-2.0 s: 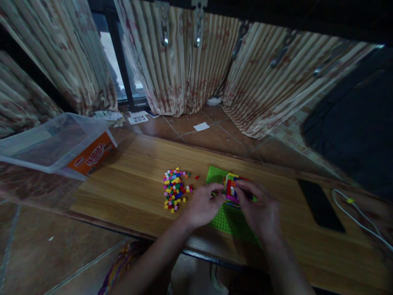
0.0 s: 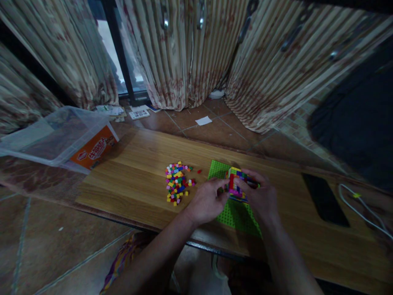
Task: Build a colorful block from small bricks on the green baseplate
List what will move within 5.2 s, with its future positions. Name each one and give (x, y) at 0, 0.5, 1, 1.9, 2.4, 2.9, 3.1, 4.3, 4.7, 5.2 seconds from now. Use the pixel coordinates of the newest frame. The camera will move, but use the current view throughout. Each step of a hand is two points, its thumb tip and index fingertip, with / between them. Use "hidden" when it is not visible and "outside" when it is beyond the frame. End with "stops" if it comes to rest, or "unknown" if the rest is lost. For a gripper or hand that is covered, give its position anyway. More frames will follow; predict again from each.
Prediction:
small pale pink brick: hidden hidden hidden (193, 185) (192, 185) (243, 179) (239, 181) (243, 180) (237, 180) (236, 180)
left hand: (228, 194)/(234, 183) (228, 195)/(235, 183) (227, 193)/(234, 183) (185, 159)/(186, 154) (186, 161)/(188, 156) (204, 171)/(208, 168) (220, 180)/(223, 176) (224, 185)/(228, 181) (228, 188)/(233, 182) (228, 191)/(236, 184)
right hand: (236, 178)/(241, 171) (235, 178)/(240, 171) (244, 174)/(242, 171) (200, 190)/(193, 185) (194, 186)/(188, 182) (244, 182)/(242, 181) (243, 184)/(240, 184) (246, 178)/(251, 174) (238, 179)/(247, 171) (236, 178)/(245, 170)

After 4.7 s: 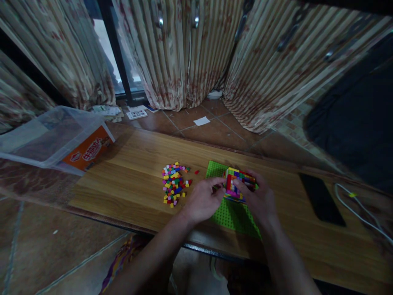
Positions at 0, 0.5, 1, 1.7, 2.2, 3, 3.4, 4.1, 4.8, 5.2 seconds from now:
small yellow brick: hidden hidden hidden hidden hidden (188, 200) (238, 182) (232, 183) stops
left hand: (225, 189)/(231, 183) (225, 192)/(233, 184) (225, 192)/(233, 185) (211, 177)/(215, 172) (180, 158)/(181, 154) (186, 162)/(188, 158) (207, 176)/(211, 173) (224, 192)/(232, 188) stops
right hand: (235, 180)/(244, 171) (233, 179)/(243, 171) (235, 178)/(242, 170) (235, 177)/(246, 170) (192, 200)/(186, 196) (189, 202)/(186, 205) (239, 185)/(237, 183) (235, 185)/(232, 183) stops

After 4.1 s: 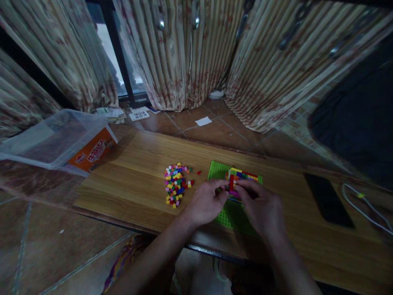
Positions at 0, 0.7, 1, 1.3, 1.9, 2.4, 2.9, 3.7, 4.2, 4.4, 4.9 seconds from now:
small reddish brick: hidden hidden hidden hidden hidden hidden (192, 184) (224, 184) (247, 184) (244, 184) (241, 183)
left hand: (227, 193)/(235, 188) (228, 194)/(235, 187) (227, 195)/(235, 188) (227, 195)/(235, 188) (223, 189)/(229, 184) (193, 162)/(194, 157) (182, 159)/(183, 155) (197, 166)/(198, 163) (221, 182)/(225, 178) (224, 185)/(229, 182) (228, 189)/(235, 186)
right hand: (238, 186)/(235, 184) (238, 183)/(239, 184) (237, 184)/(237, 185) (237, 183)/(237, 185) (255, 176)/(254, 179) (217, 192)/(211, 190) (195, 189)/(189, 180) (226, 190)/(223, 186) (252, 185)/(249, 184) (246, 185)/(245, 183) (243, 183)/(242, 183)

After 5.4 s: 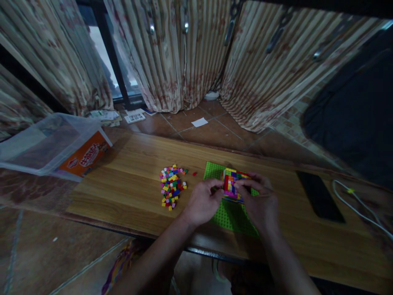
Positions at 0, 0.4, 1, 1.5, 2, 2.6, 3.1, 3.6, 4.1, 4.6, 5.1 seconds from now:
small white brick: (184, 183) (184, 183) (184, 183) (184, 183) (185, 189) (189, 186) (244, 179) (241, 184) (242, 183) (240, 184) (238, 184)
left hand: (223, 191)/(229, 186) (218, 186)/(224, 183) (178, 163)/(179, 159) (172, 163)/(175, 158) (171, 163)/(174, 158) (177, 163)/(180, 159) (198, 173)/(202, 171) (213, 182)/(218, 179) (214, 183)/(219, 180) (215, 184)/(219, 180) (216, 185)/(221, 182)
right hand: (237, 183)/(236, 184) (244, 181)/(244, 181) (217, 196)/(212, 194) (187, 192)/(180, 182) (191, 195)/(181, 194) (192, 189)/(183, 184) (245, 182)/(243, 178) (243, 185)/(240, 182) (245, 184)/(242, 182) (243, 185)/(239, 186) (239, 185)/(237, 185)

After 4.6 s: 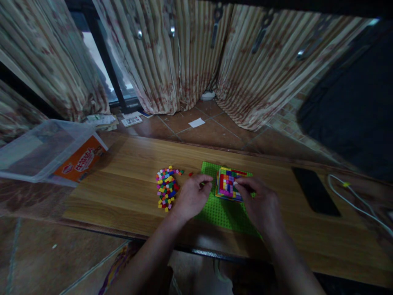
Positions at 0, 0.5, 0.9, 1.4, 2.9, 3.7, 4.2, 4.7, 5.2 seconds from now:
small white brick: (235, 183) (233, 183) (235, 183) (234, 181) hidden (235, 185) (228, 184) (222, 186) (237, 181)
left hand: (211, 184)/(215, 180) (212, 185)/(217, 181) (212, 185)/(217, 183) (213, 186)/(219, 185) (212, 186)/(217, 183) (212, 185)/(216, 181) (219, 186)/(223, 184) (223, 184)/(224, 195) (216, 181)/(220, 186)
right hand: (237, 184)/(234, 184) (234, 183)/(232, 184) (243, 179)/(242, 176) (234, 179)/(241, 171) (240, 175)/(240, 170) (236, 185)/(237, 187) (230, 186)/(229, 186) (225, 190)/(222, 186) (238, 183)/(237, 182)

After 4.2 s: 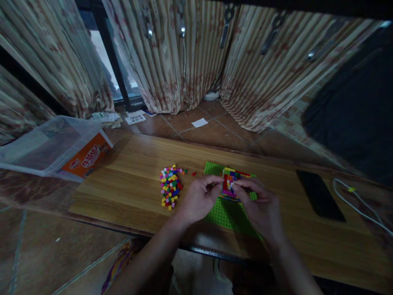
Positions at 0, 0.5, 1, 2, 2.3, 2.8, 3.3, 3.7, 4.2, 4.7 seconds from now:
small red brick: (194, 174) (194, 174) (194, 174) (194, 174) (194, 174) (194, 174) (194, 174) (194, 174) (187, 176) (230, 180)
small white brick: (232, 184) (227, 186) (241, 182) (230, 186) (230, 185) hidden hidden hidden hidden hidden
left hand: (223, 186)/(227, 184) (228, 184)/(228, 195) (221, 181)/(224, 187) (223, 189)/(226, 188) (222, 190)/(226, 188) (221, 188)/(225, 187) (189, 164)/(190, 161) (176, 160)/(176, 158) (174, 161)/(175, 158) (192, 168)/(194, 165)
right hand: (235, 187)/(233, 187) (229, 190)/(226, 186) (243, 184)/(241, 183) (233, 185)/(232, 185) (233, 185)/(231, 186) (239, 184)/(238, 183) (216, 193)/(211, 192) (198, 183)/(189, 176) (191, 178)/(185, 179) (234, 182)/(233, 179)

